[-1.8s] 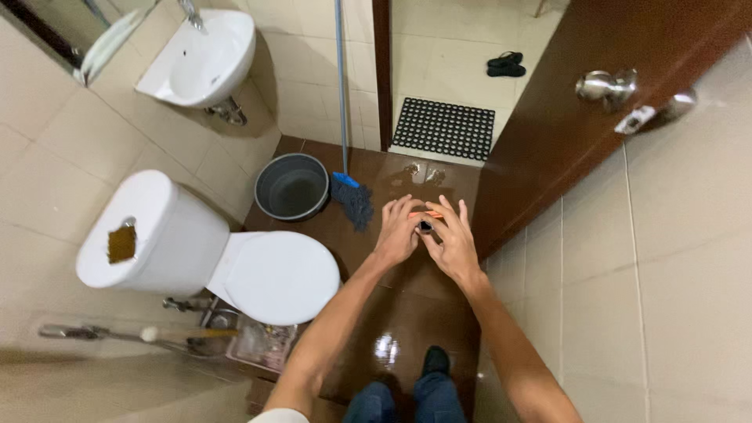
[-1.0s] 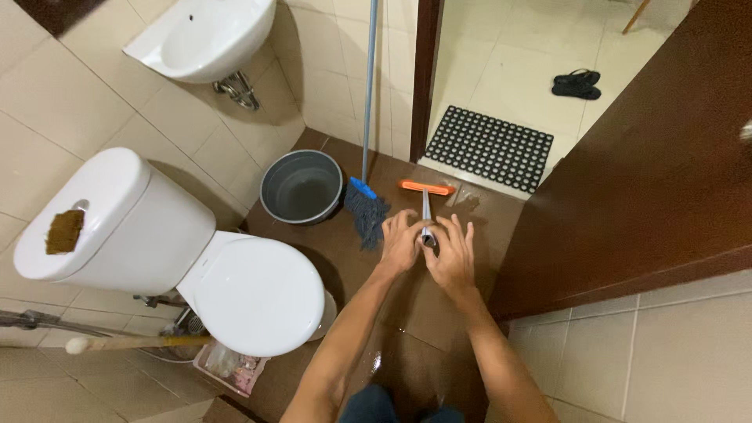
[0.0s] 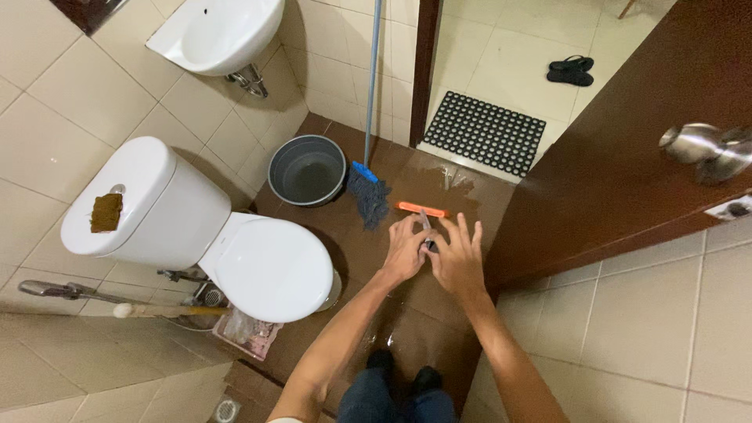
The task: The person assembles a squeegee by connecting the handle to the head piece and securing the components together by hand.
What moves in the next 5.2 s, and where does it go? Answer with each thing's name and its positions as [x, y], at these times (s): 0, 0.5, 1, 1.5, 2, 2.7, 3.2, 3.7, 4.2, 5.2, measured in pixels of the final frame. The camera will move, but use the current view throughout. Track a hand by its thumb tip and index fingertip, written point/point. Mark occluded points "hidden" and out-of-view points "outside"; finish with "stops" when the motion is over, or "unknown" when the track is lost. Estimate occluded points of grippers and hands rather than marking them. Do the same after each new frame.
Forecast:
orange-headed floor squeegee with metal handle: [423, 215] [430, 185] [421, 189] [423, 217] [454, 255] [466, 185] [458, 200] [431, 242] [415, 218] [381, 163]
left hand: [423, 246]/[435, 233] [413, 226]/[427, 208] [413, 223]/[426, 206] [428, 258]/[441, 248] [443, 287]/[463, 274] [447, 241]/[461, 227] [445, 255]/[461, 242] [437, 279]/[450, 266] [426, 261]/[439, 251] [401, 209]/[410, 200]
right hand: [427, 249]/[432, 230] [425, 230]/[424, 212] [420, 226]/[426, 206] [433, 265]/[441, 251] [451, 295]/[453, 275] [447, 240]/[461, 229] [446, 254]/[461, 238] [435, 281]/[449, 269] [424, 265]/[433, 252] [402, 217]/[408, 205]

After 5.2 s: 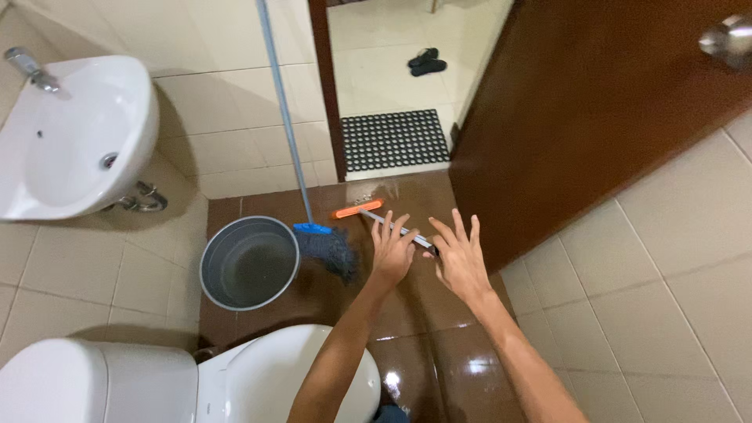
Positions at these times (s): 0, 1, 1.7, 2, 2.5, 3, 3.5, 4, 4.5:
orange-headed floor squeegee with metal handle: [371, 215] [417, 237] [389, 245] [426, 263] [475, 284] [493, 258] [494, 253] [471, 230] [486, 254]
left hand: [411, 246]/[416, 233] [450, 262]/[458, 253] [425, 285]/[436, 268] [475, 308]/[480, 294] [511, 327]/[525, 314] [511, 319]/[523, 298] [510, 317]/[519, 292] [500, 308]/[504, 281] [492, 310]/[502, 290]
right hand: [433, 256]/[433, 241] [483, 282]/[485, 266] [472, 301]/[462, 283] [516, 323]/[504, 308] [554, 357]/[552, 339] [542, 339]/[548, 322] [538, 325]/[537, 305] [519, 310]/[513, 292] [522, 326]/[518, 306]

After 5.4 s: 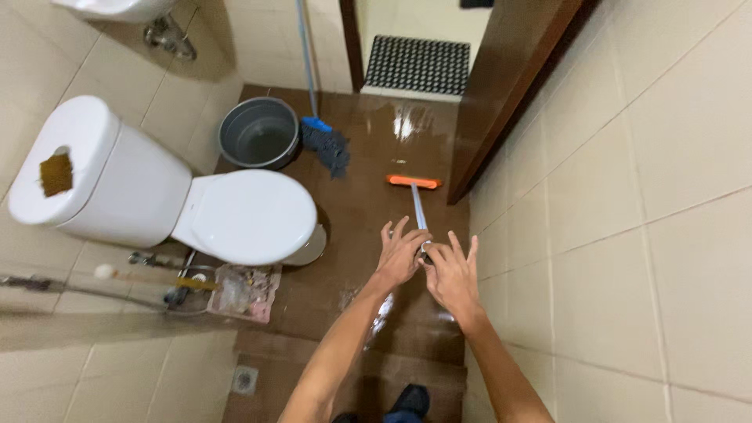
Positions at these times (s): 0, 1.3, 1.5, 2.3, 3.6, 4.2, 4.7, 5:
orange-headed floor squeegee with metal handle: [416, 197] [349, 200] [322, 186] [327, 197] [336, 199] [334, 205] [355, 261] [357, 270]
left hand: [420, 258]/[429, 237] [379, 271]/[383, 249] [363, 252]/[364, 230] [371, 240]/[374, 225] [373, 253]/[378, 233] [372, 256]/[378, 239] [389, 322]/[398, 305] [389, 338]/[399, 320]
right hand: [429, 264]/[426, 246] [396, 277]/[375, 261] [385, 259]/[362, 247] [398, 252]/[375, 235] [389, 255]/[378, 244] [397, 269]/[375, 250] [414, 344]/[393, 319] [407, 360]/[391, 337]

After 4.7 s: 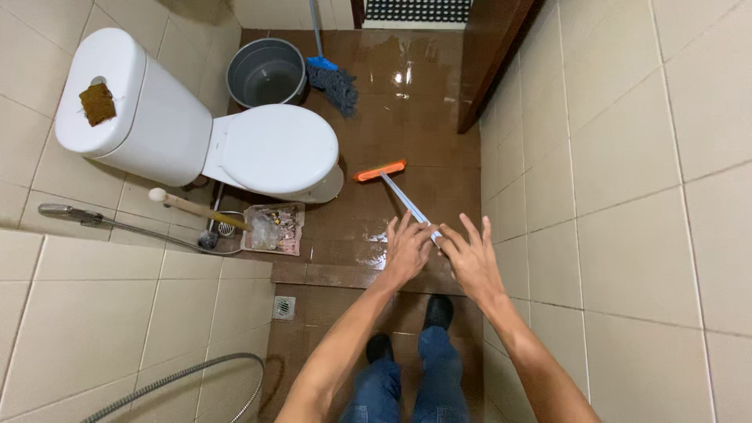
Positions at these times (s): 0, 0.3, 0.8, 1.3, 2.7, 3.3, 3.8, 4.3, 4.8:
orange-headed floor squeegee with metal handle: [394, 188] [396, 197] [405, 150] [411, 108] [385, 207] [446, 144] [463, 119] [447, 165] [425, 234]
left hand: [428, 244]/[436, 227] [430, 257]/[438, 240] [429, 210]/[441, 192] [423, 170]/[429, 150] [409, 260]/[416, 245] [457, 197]/[466, 179] [467, 171]/[478, 150] [453, 202]/[463, 186] [429, 256]/[439, 236]
right hand: [457, 258]/[437, 235] [451, 272]/[435, 252] [455, 212]/[445, 199] [437, 171]/[430, 152] [422, 275]/[411, 257] [478, 200]/[467, 183] [490, 171]/[483, 150] [472, 207]/[468, 184] [442, 259]/[444, 240]

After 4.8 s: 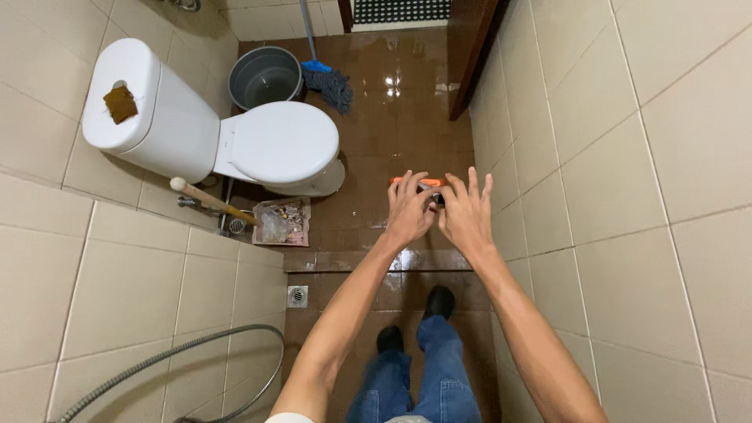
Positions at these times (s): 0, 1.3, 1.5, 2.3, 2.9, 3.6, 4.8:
orange-headed floor squeegee with metal handle: [425, 187] [469, 131] [472, 128] [465, 182] [420, 219] [375, 120] [395, 209]
left hand: [430, 208]/[438, 189] [481, 185]/[486, 166] [484, 181]/[490, 161] [473, 232]/[480, 212] [448, 259]/[447, 241] [402, 174]/[401, 155] [420, 250]/[422, 229]
right hand: [442, 206]/[442, 188] [501, 183]/[490, 165] [504, 180]/[495, 160] [496, 233]/[484, 212] [463, 261]/[452, 252] [417, 169]/[404, 158] [435, 254]/[424, 234]

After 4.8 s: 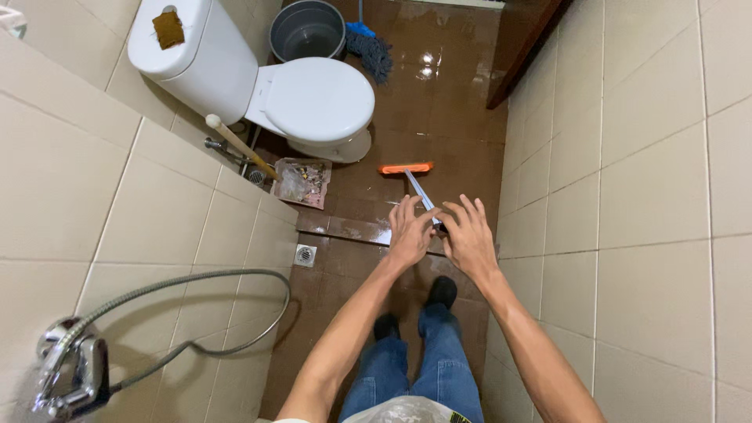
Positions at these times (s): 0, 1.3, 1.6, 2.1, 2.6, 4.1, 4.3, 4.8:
orange-headed floor squeegee with metal handle: [415, 184] [453, 98] [454, 109] [443, 172] [432, 209] [498, 151] [490, 168] [456, 223]
left hand: [431, 230]/[437, 209] [458, 169]/[466, 147] [458, 184]/[464, 159] [445, 234]/[454, 208] [439, 269]/[451, 245] [487, 226]/[498, 206] [481, 238]/[494, 217] [459, 279]/[470, 254]
right hand: [446, 236]/[439, 214] [483, 173]/[472, 156] [474, 185]/[468, 165] [465, 238]/[459, 213] [457, 281]/[449, 260] [502, 232]/[504, 214] [503, 249]/[499, 225] [477, 288]/[472, 266]

